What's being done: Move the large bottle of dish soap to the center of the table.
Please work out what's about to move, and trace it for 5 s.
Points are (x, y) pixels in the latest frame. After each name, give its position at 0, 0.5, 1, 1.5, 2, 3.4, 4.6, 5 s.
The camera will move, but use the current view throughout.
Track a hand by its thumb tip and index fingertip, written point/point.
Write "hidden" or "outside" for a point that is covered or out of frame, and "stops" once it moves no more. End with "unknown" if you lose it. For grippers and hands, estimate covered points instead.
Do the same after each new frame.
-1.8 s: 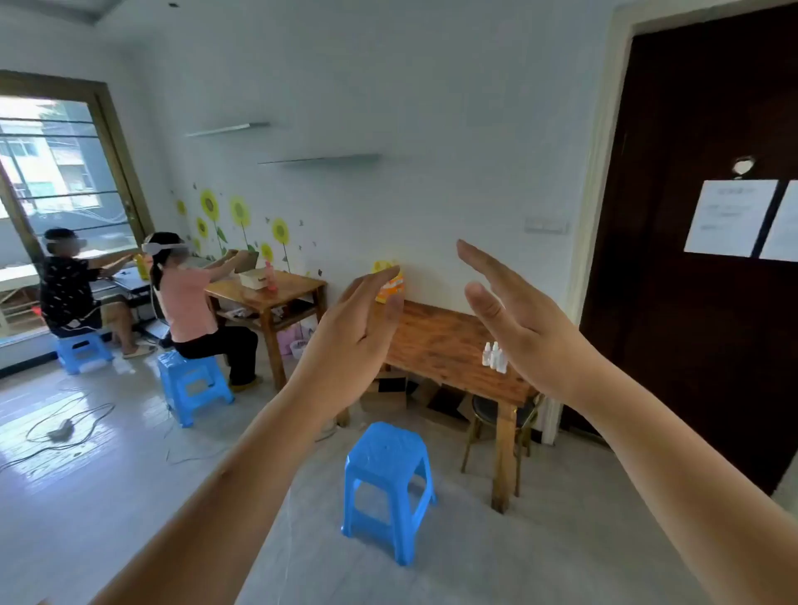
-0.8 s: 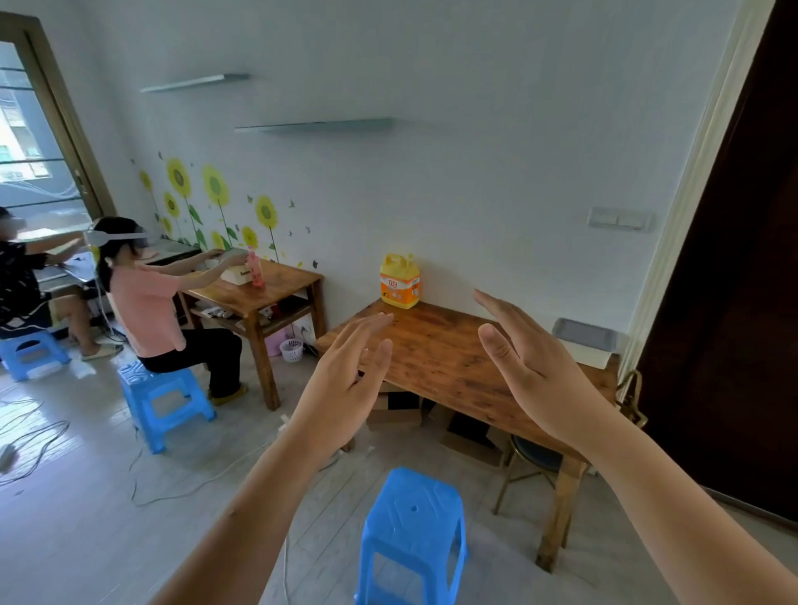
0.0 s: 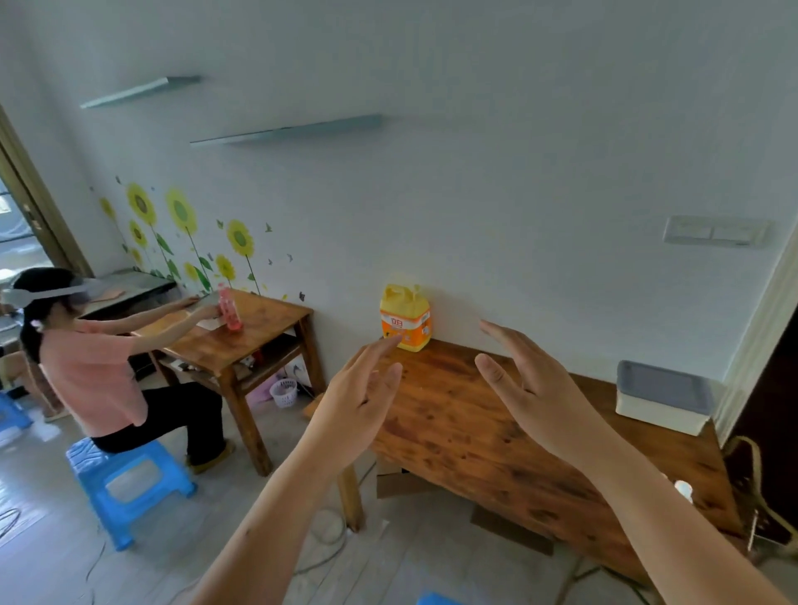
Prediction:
large yellow dish soap jug: (407, 317) (407, 317) (407, 317) (407, 317) (407, 317) (402, 311) (452, 322) (496, 332)
left hand: (402, 364)/(407, 332) (310, 306)/(321, 291) (314, 289)/(324, 280) (336, 269)/(343, 263) (363, 285)/(365, 283) (392, 289)/(388, 297) (440, 294)/(444, 293) (480, 311)/(485, 304)
right hand: (477, 358)/(475, 316) (350, 299)/(367, 279) (345, 283)/(361, 271) (369, 265)/(380, 261) (390, 278)/(402, 279) (414, 295)/(430, 299) (476, 303)/(475, 312) (515, 316)/(520, 323)

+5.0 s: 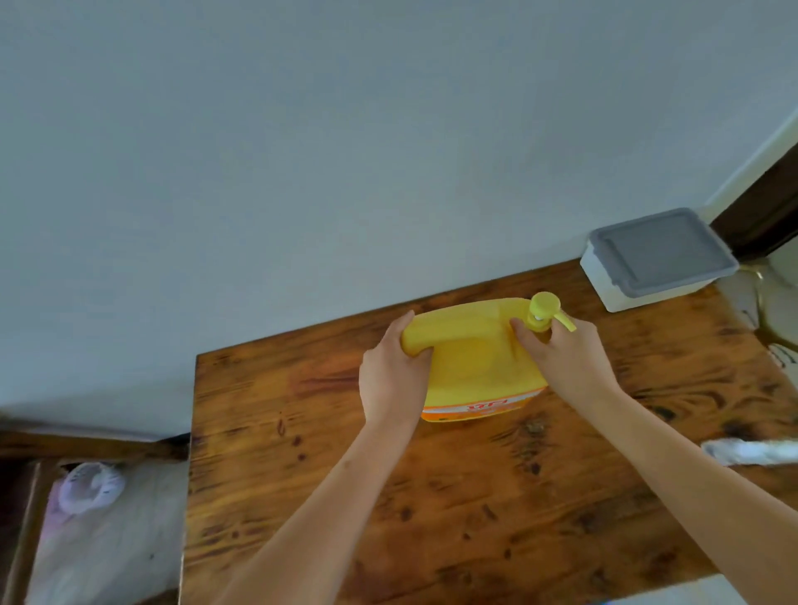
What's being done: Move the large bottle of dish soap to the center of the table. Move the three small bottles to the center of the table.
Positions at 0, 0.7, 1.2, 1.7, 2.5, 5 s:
large yellow dish soap jug: (476, 359) (500, 386) stops
short clear plastic bottle: (718, 453) (718, 453) (718, 453) (718, 453) (718, 453) (528, 529)
pair of small clear bottles with white caps: (767, 453) (767, 453) (767, 453) (767, 453) (767, 453) (526, 481)
white spray cap with tube: hidden hidden hidden hidden (748, 443) (525, 512)
left hand: (425, 342)/(414, 305) (456, 381)/(443, 353) (462, 431)/(436, 403) (466, 451)/(437, 420) (473, 462)/(442, 433) (519, 509)/(511, 466)
right hand: (514, 318)/(524, 323) (535, 359)/(547, 358) (564, 414)/(561, 386) (550, 422)/(553, 389) (553, 449)/(553, 409) unknown

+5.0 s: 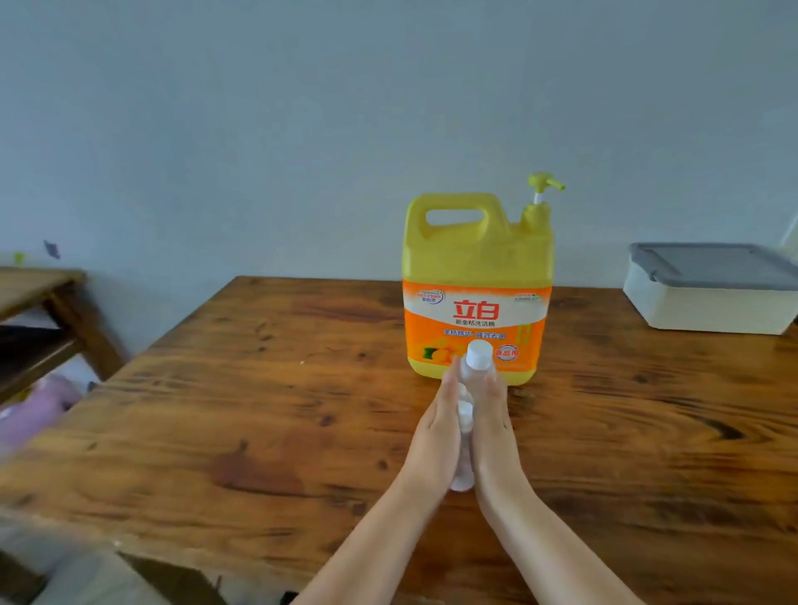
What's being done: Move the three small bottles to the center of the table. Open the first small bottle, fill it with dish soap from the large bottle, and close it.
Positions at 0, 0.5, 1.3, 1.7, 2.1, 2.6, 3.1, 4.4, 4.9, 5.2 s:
short clear plastic bottle: (463, 455) (464, 465) (464, 464) (457, 461) (445, 478) (450, 485) (452, 487) (472, 475) (576, 334) (640, 248)
pair of small clear bottles with white caps: (476, 377) (471, 390) stops
white spray cap with tube: (464, 415) (463, 433) (462, 429) (456, 425) (426, 433) (441, 438) (441, 443) (359, 448) hidden hidden
left hand: (451, 375)/(464, 363) (445, 396)/(457, 375) (441, 404)/(448, 391) (470, 432)/(466, 428) (427, 433)/(438, 415) (439, 441)/(442, 424) (442, 449)/(449, 431) (361, 420)/(374, 443) unknown

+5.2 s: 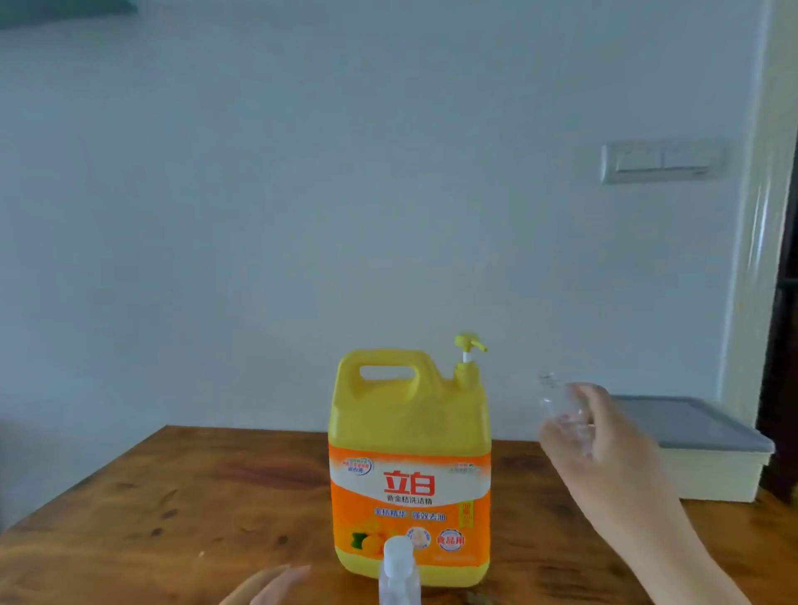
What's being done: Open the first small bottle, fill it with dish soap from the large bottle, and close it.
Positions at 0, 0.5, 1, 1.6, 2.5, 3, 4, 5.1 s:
short clear plastic bottle: (565, 414) (498, 365) (499, 365) (493, 383) (502, 363) (495, 366) stops
right hand: (538, 417)/(561, 382) (477, 364)/(486, 359) (473, 360)/(480, 355) (461, 373)/(473, 341) (469, 358)/(476, 343) (465, 356)/(473, 330) (461, 353)/(471, 337) (454, 359)/(479, 363)

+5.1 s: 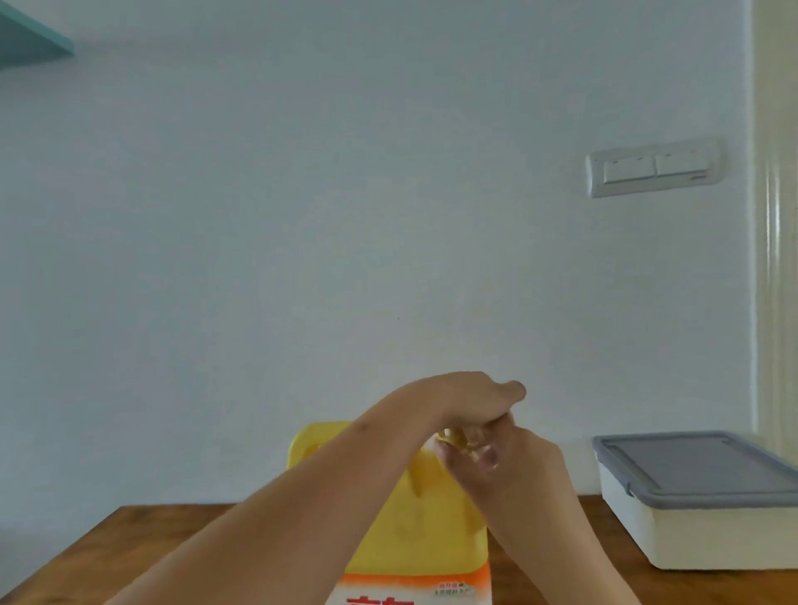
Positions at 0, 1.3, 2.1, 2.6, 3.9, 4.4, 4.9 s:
short clear plastic bottle: (480, 447) (479, 448) (497, 453) (483, 458) (485, 449) stops
left hand: (517, 387)/(512, 431) (489, 402)/(492, 413) (490, 397)/(487, 414) (454, 426)/(457, 441) (464, 387)/(482, 426) (464, 361)/(493, 411) (471, 375)/(488, 411)
right hand: (430, 436)/(460, 442) (450, 444)/(467, 421) (452, 439)/(482, 462) (448, 451)/(480, 472) (439, 444)/(467, 449) (435, 442)/(461, 432) (439, 441)/(462, 457)

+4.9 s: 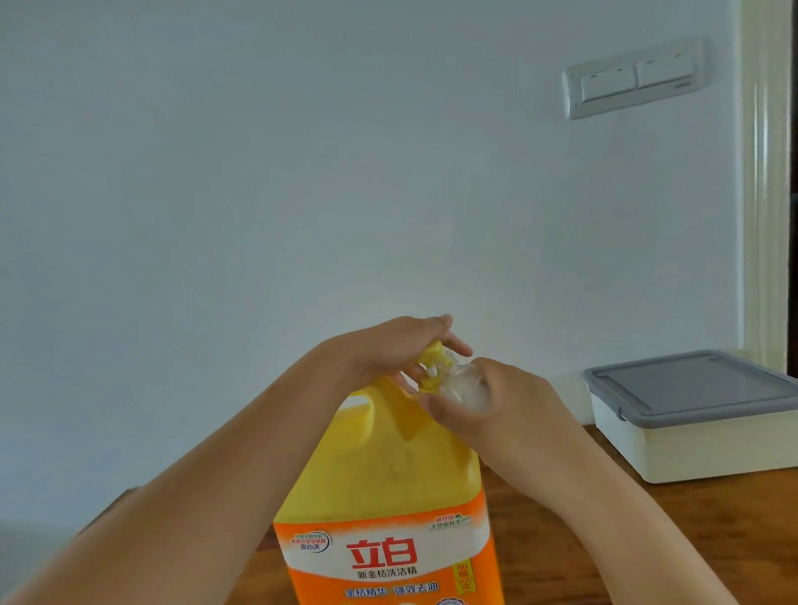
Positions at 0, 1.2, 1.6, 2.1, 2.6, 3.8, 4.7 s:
short clear plastic bottle: (465, 387) (467, 389) (466, 390) (469, 397) (463, 392) (471, 389) (478, 406)
left hand: (453, 317)/(474, 352) (452, 336)/(471, 363) (454, 331)/(474, 361) (454, 348)/(469, 367) (452, 329)/(475, 361) (454, 318)/(472, 361) (442, 361)/(452, 369)
right hand: (422, 384)/(447, 397) (421, 385)/(437, 359) (418, 389)/(432, 354) (420, 385)/(446, 377) (424, 385)/(447, 376) (421, 387)/(428, 372) (426, 396)/(451, 381)

